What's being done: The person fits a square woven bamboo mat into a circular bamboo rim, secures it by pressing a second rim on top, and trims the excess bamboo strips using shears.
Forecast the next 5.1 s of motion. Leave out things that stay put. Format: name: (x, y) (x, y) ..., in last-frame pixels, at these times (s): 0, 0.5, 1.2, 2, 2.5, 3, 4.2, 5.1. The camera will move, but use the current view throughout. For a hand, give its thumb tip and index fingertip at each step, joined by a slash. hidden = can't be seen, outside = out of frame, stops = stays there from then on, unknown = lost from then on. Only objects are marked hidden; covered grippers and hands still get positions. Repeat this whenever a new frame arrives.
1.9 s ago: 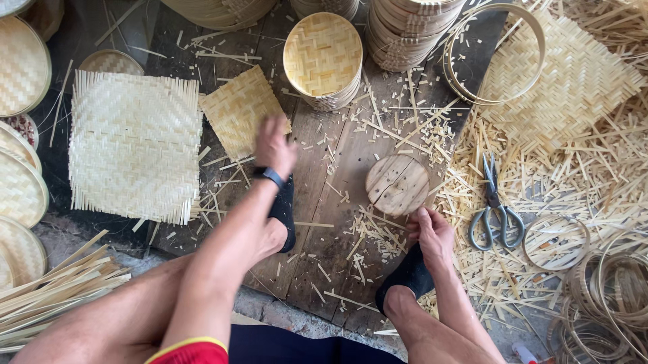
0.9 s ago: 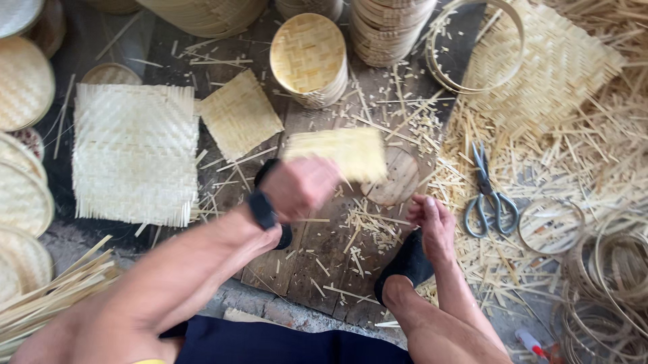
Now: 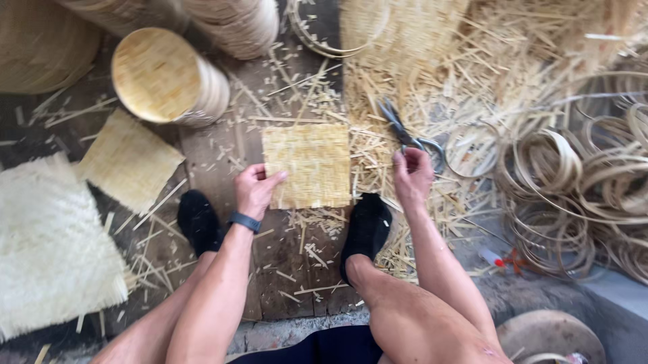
small circular bamboo rim: (473, 150) (472, 137) (345, 222) (333, 209) (324, 195) (325, 196) (310, 165) (308, 165)
left hand: (284, 173)/(275, 166) (290, 161)/(276, 146) (324, 172)/(332, 190) (307, 165)/(320, 179) (297, 159)/(300, 175) (294, 162)/(289, 181) (278, 163)/(273, 160) (280, 163)/(272, 160)
right hand: (397, 155)/(405, 152) (456, 163)/(456, 160) (333, 194)/(333, 183) (335, 180)/(338, 167) (356, 162)/(355, 184) (353, 156)/(354, 185) (338, 157)/(342, 151) (338, 156)/(342, 152)

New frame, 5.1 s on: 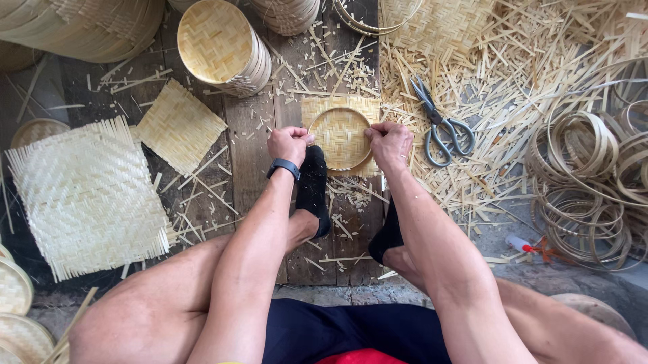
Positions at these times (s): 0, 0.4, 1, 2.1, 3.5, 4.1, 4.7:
small square woven bamboo mat: (340, 136) (340, 136) (353, 128) (348, 122) (358, 106) (356, 122) (363, 121)
small circular bamboo rim: (339, 140) (338, 141) (350, 137) (346, 130) (355, 109) (353, 128) (360, 128)
round wooden mold: hidden hidden hidden hidden (350, 112) (355, 127) (361, 129)
metal shears: (439, 123) (439, 123) (439, 123) (439, 123) (439, 123) (439, 124) (409, 151)
left hand: (312, 137)/(304, 133) (311, 138)/(304, 135) (344, 104)/(350, 99) (348, 95)/(325, 87) (344, 128)/(342, 117) (371, 144)/(345, 105) (380, 141)/(359, 112)
right hand: (370, 130)/(374, 126) (367, 132)/(372, 128) (341, 163)/(339, 176) (365, 80)/(368, 85) (489, 109)/(510, 100) (445, 154)/(456, 140) (405, 166)/(431, 157)

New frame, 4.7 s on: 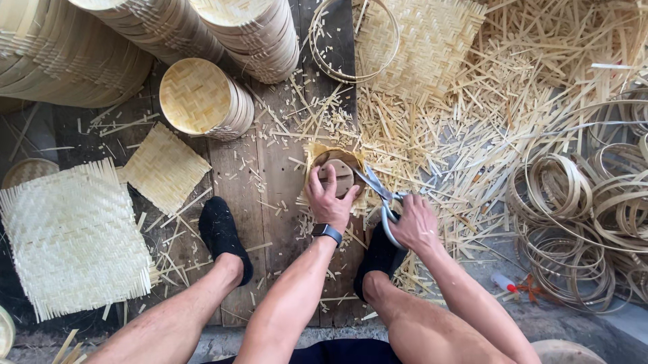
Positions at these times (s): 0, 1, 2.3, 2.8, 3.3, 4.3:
small square woven bamboo mat: (334, 174) (332, 181) (333, 180) (329, 185) stops
metal shears: (385, 198) (383, 178) (383, 176) (388, 174) (380, 180) (386, 182)
left hand: (356, 188)/(333, 163) (344, 203)/(347, 169) (349, 202)/(352, 179) (349, 198)/(330, 168) (344, 202)/(338, 171) (347, 204)/(343, 174)
right hand: (381, 213)/(408, 203) (392, 187)/(410, 174) (391, 187)/(409, 168) (392, 189)/(417, 169) (385, 194)/(407, 180) (391, 197)/(410, 181)

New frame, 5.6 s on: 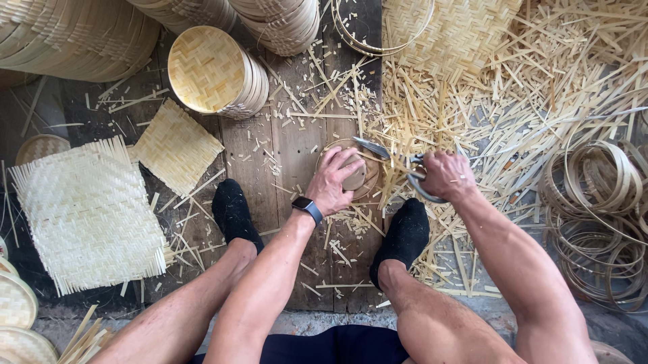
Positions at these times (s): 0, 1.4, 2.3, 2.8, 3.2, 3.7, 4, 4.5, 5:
small square woven bamboo mat: (347, 169) (356, 162) (354, 156) (370, 156) (367, 150) (303, 136) (290, 136) (342, 162) (359, 161)
small circular bamboo rim: (347, 169) (356, 162) (354, 156) (370, 156) (367, 150) (303, 136) (290, 136) (342, 162) (359, 161)
round wooden mold: (350, 170) (353, 163) (350, 155) (375, 161) (365, 158) (375, 158) (359, 159) hidden hidden
metal shears: (403, 164) (453, 143) stops
left hand: (348, 190)/(363, 162) (331, 155)/(328, 151) (341, 177)/(342, 171) (367, 169)/(361, 147) (361, 135)/(359, 131) (276, 111)/(283, 131) (260, 123)/(270, 124) (323, 168)/(316, 153) (326, 193)/(350, 183)
right hand: (411, 174)/(433, 167) (382, 167)/(388, 167) (372, 174)/(374, 177) (364, 165)/(388, 156) (356, 165)/(383, 150) (380, 175)/(388, 151) (370, 184)/(383, 160) (390, 171)/(383, 166) (394, 184)/(394, 181)

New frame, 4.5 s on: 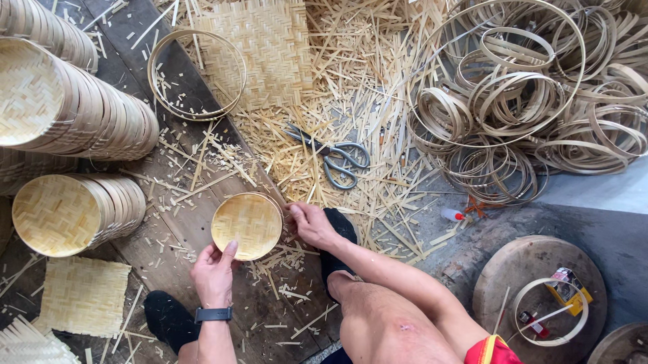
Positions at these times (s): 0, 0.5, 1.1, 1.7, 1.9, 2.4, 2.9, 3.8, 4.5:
small square woven bamboo mat: (246, 226) (253, 221) (68, 201) (53, 222) stops
small circular bamboo rim: (246, 226) (253, 221) (68, 201) (53, 222) stops
small square woven bamboo mat: (84, 296) (84, 296) (84, 296) (84, 296) (84, 296) (79, 299) (79, 301) (197, 251) (249, 239)
left hand: (231, 244)/(219, 234) (241, 266)/(256, 245) (113, 237)/(113, 223) (97, 247)/(95, 238) (102, 243)/(92, 233) (121, 301)/(77, 294) (56, 326)/(63, 315) (210, 262)/(161, 277) (221, 257)/(215, 249)
right hand: (290, 209)/(284, 208) (299, 218)/(299, 215) (298, 224)/(297, 220) (298, 226)/(299, 222) (299, 226)/(300, 223) (297, 226)/(298, 221) (297, 226)/(298, 221) (296, 212)/(296, 212) (292, 212)/(292, 212)

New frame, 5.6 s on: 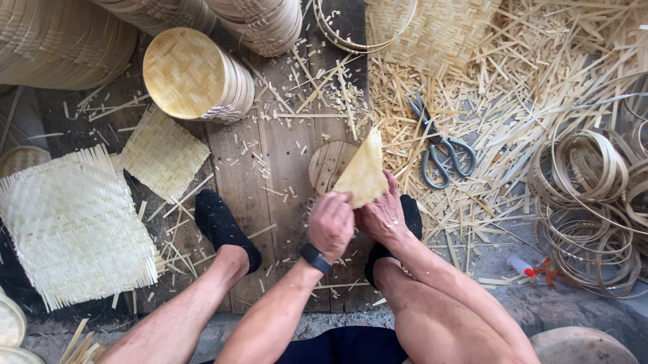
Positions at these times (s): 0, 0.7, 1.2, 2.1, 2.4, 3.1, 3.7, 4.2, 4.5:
small square woven bamboo mat: (363, 172) (348, 166) stops
bunch of small bamboo rims: hidden (610, 171) (601, 172) (483, 158) (489, 166) (475, 143) (484, 145) (448, 143) (424, 227)
small circular bamboo rim: hidden hidden hidden hidden (489, 211) (630, 97) stops
small circular bamboo rim: hidden hidden hidden hidden hidden (509, 161) (524, 154) stops
left hand: (348, 204)/(348, 204) (313, 177)/(299, 163) (295, 168)/(261, 150) (454, 183)/(460, 167) (454, 183)/(454, 173) (446, 174)/(449, 165) (445, 159)/(450, 151) (392, 155)/(407, 155) (372, 161)/(398, 171)
right hand: (353, 204)/(350, 182) (385, 189)/(389, 166) (585, 195)/(611, 194) (448, 219)/(456, 208) (491, 228)/(499, 219) (529, 180)/(518, 185) (461, 193)/(470, 183) (468, 173)/(465, 161) (428, 189)/(422, 175)

